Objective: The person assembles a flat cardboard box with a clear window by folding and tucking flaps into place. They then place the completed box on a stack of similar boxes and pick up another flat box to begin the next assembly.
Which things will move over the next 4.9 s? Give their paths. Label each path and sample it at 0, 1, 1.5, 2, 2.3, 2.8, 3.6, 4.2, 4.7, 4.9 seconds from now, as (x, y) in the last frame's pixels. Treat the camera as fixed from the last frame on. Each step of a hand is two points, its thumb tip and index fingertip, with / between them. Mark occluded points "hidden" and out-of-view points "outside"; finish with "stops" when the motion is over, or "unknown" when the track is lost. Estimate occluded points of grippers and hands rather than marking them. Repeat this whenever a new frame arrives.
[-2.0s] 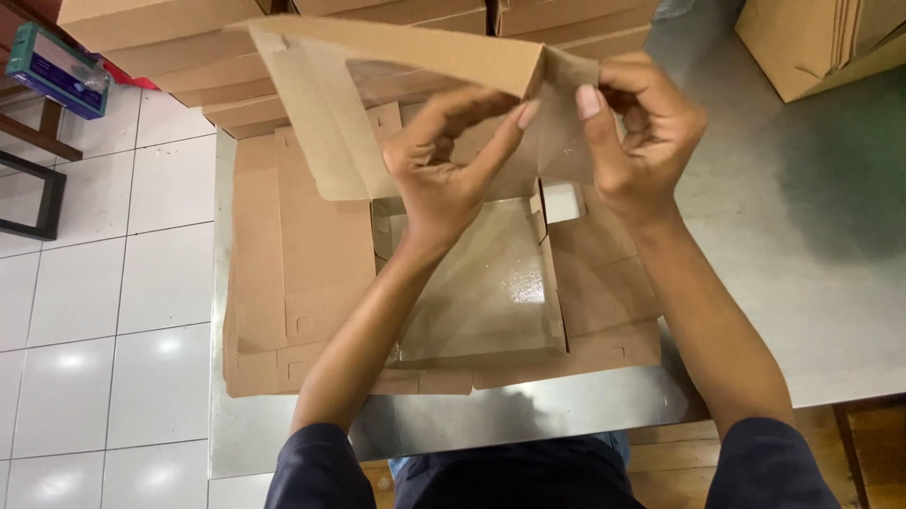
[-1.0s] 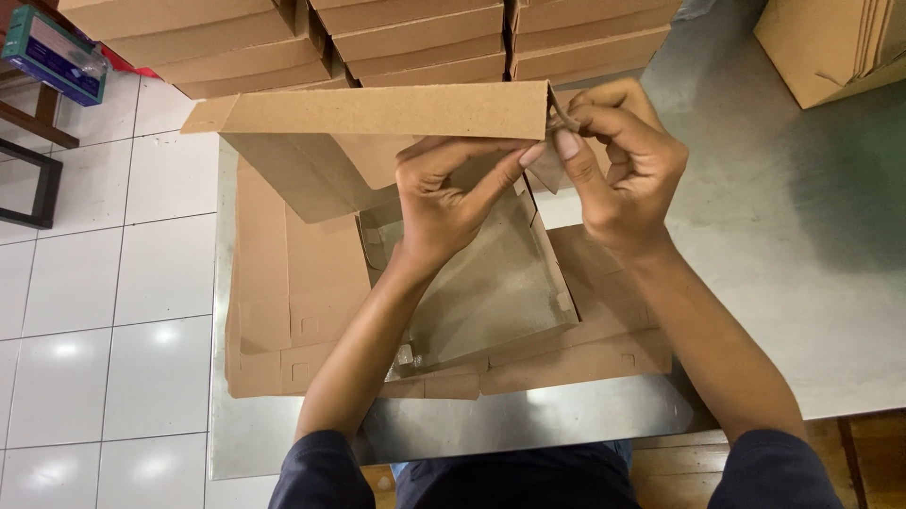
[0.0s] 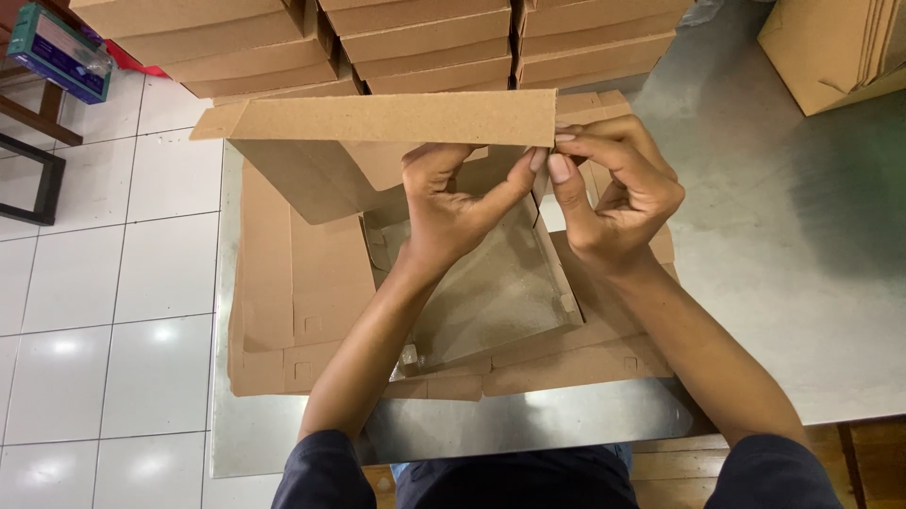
brown cardboard box with clear window: (425, 219) (429, 211) (511, 196) (550, 175) (557, 172) (570, 174) (568, 192) stops
left hand: (543, 157)/(516, 150) (545, 171)/(562, 124) (514, 216)/(529, 168) (441, 165)/(417, 134) (439, 137)/(428, 132) (498, 167)/(497, 157) (518, 196)/(507, 171) (515, 178)/(506, 160) stops
right hand: (553, 152)/(559, 141) (551, 143)/(578, 116) (670, 53)/(679, 45) (722, 7)/(727, 7) (663, 96)/(688, 79) (559, 179)/(559, 185) (569, 147)/(584, 138) (535, 162)/(554, 159) stops

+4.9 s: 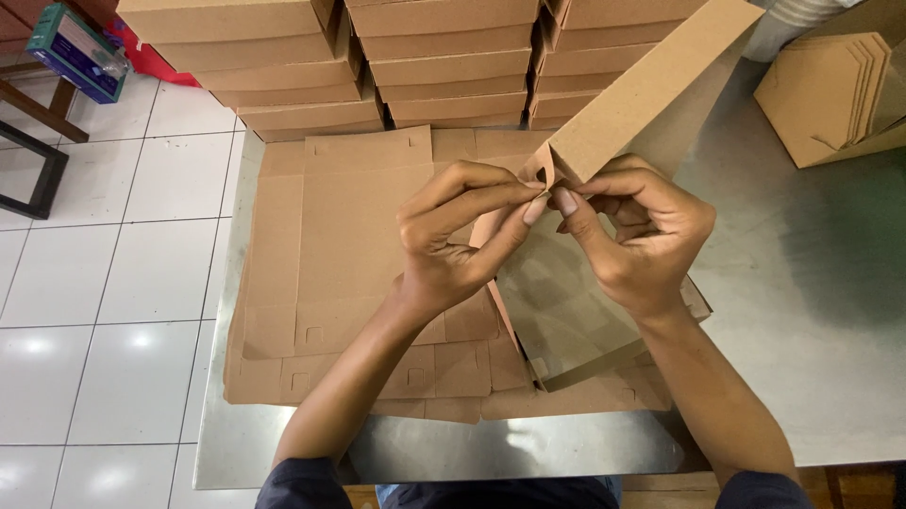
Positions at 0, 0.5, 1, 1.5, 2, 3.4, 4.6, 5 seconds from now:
brown cardboard box with clear window: (587, 219) (592, 220) (581, 218) (582, 222) (589, 229) (615, 235) (582, 205) (565, 216)
left hand: (538, 203)/(535, 189) (537, 200)/(531, 187) (534, 197)/(531, 187) (537, 202)/(535, 194) (540, 208)/(541, 183) (505, 163)/(506, 159) (476, 130)/(475, 91) (463, 145)/(457, 110)
right hand: (556, 191)/(571, 191) (555, 194)/(570, 191) (551, 192)/(568, 191) (555, 195)/(576, 187) (554, 202)/(568, 199) (516, 180)/(521, 148) (497, 143)/(489, 113) (626, 312)/(613, 307)

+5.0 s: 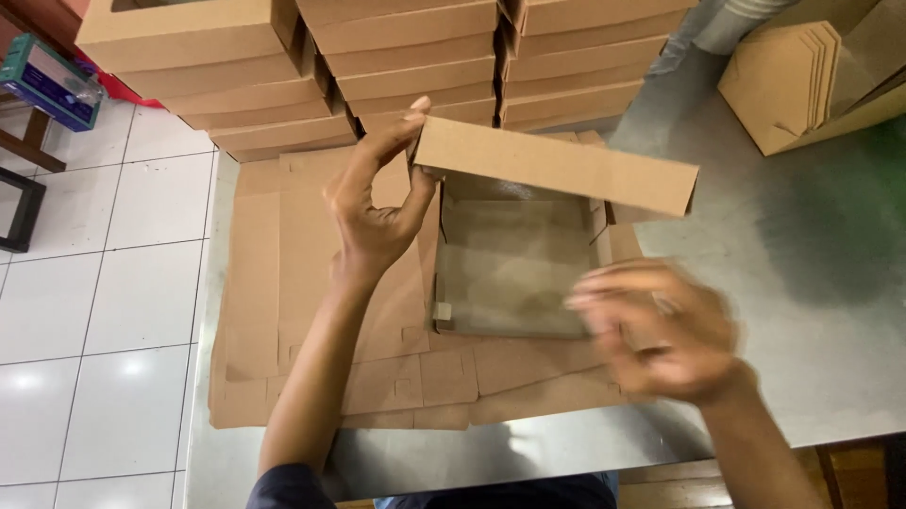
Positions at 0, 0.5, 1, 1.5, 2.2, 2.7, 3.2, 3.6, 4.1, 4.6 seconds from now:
brown cardboard box with clear window: (531, 219) (532, 195) (531, 186) (556, 218) (550, 226) (546, 229) (534, 215) (529, 214) (508, 216) (510, 217)
left hand: (426, 155)/(416, 122) (431, 162)/(430, 171) (430, 147)/(434, 149) (436, 189)/(454, 167) (482, 323)/(472, 233) (494, 333)/(471, 243) (457, 283)/(457, 282) (437, 266)/(400, 246) (572, 319)/(546, 269) (569, 313)/(554, 271)
right hand: (597, 310)/(583, 307) (644, 205)/(640, 168) (653, 185)/(651, 199) (621, 204)/(629, 165) (655, 254)/(652, 197) (601, 315)/(616, 245) (564, 308)/(595, 252) (564, 309)/(586, 254) (546, 306)/(564, 264) (545, 308)/(567, 270)

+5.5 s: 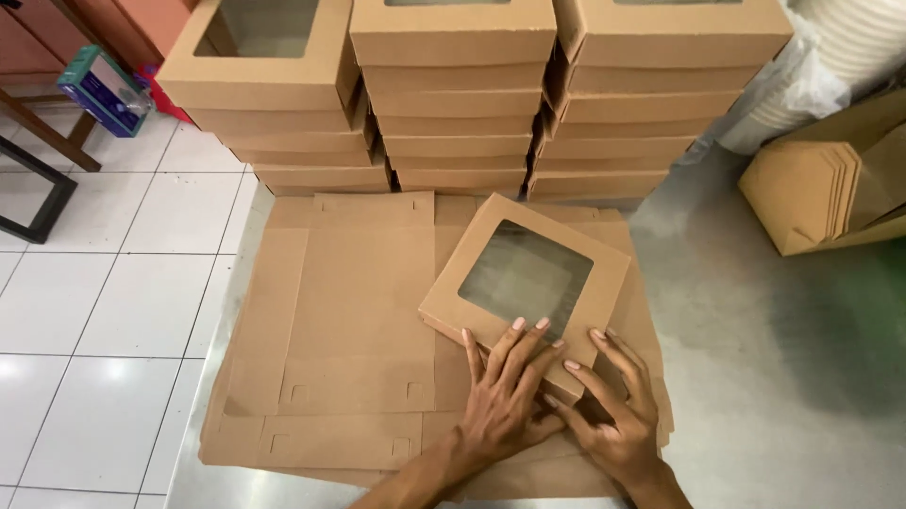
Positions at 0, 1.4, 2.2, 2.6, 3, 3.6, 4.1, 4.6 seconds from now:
brown cardboard box with clear window: (524, 287) (550, 289) (554, 288) (548, 289) (541, 293) (545, 290) stops
left hand: (571, 402)/(562, 346) (568, 411)/(524, 337) (528, 363)/(424, 295) (558, 398)/(461, 304) (564, 406)/(538, 331) (556, 399)/(543, 331) (572, 405)/(543, 329) (558, 393)/(549, 332)
right hand: (549, 394)/(569, 362) (557, 388)/(586, 371) (555, 385)/(582, 368) (552, 384)/(575, 368) (552, 389)/(567, 373) (549, 391)/(561, 373) stops

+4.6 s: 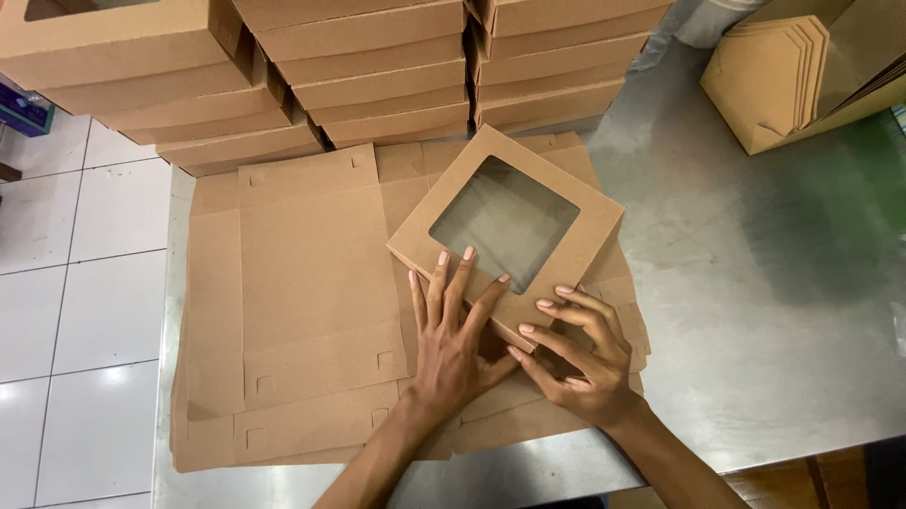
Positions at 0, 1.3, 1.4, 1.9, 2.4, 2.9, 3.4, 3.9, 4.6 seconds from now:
brown cardboard box with clear window: (504, 235) (524, 228) (522, 227) (509, 238) (472, 256) (357, 240) outside outside outside
left hand: (526, 340)/(507, 280) (508, 338)/(496, 326) (498, 337)/(489, 323) (461, 267)/(447, 215) (420, 306)/(381, 250) (305, 320)/(266, 261) outside outside (255, 206)/(242, 159)
right hand: (514, 341)/(524, 328) (498, 330)/(510, 317) (497, 329)/(509, 316) (505, 342)/(507, 329) (550, 312)/(567, 256) (424, 343)/(427, 258) (193, 270)/(167, 166) (109, 22)/outside (278, 233)/(245, 174)

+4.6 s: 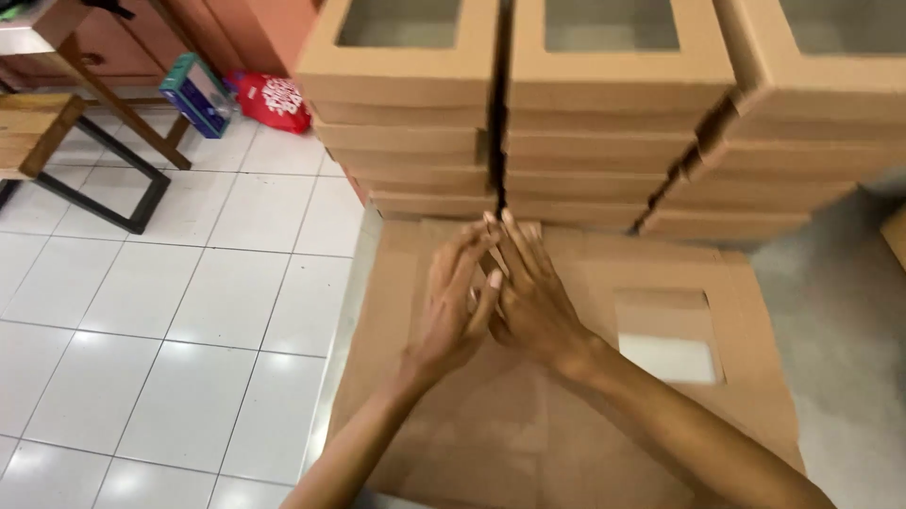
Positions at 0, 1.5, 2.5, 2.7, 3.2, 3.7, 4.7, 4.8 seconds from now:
flat cardboard box blank with window: (545, 375) (545, 375) (568, 345) (575, 344) (569, 351) (567, 361) (560, 419) (564, 393)
left hand: (496, 275)/(497, 235) (575, 396)/(558, 332) (477, 319)/(388, 271) (476, 317)/(384, 271) (462, 323)/(377, 269) (395, 294)/(360, 278) (292, 317)/(272, 289) (307, 344)/(311, 325)
right hand: (481, 293)/(476, 242) (729, 369)/(762, 329) (744, 354)/(774, 320) (796, 347)/(806, 324) (780, 361)/(779, 349) (775, 364)/(762, 338) outside (889, 407)/(866, 396)

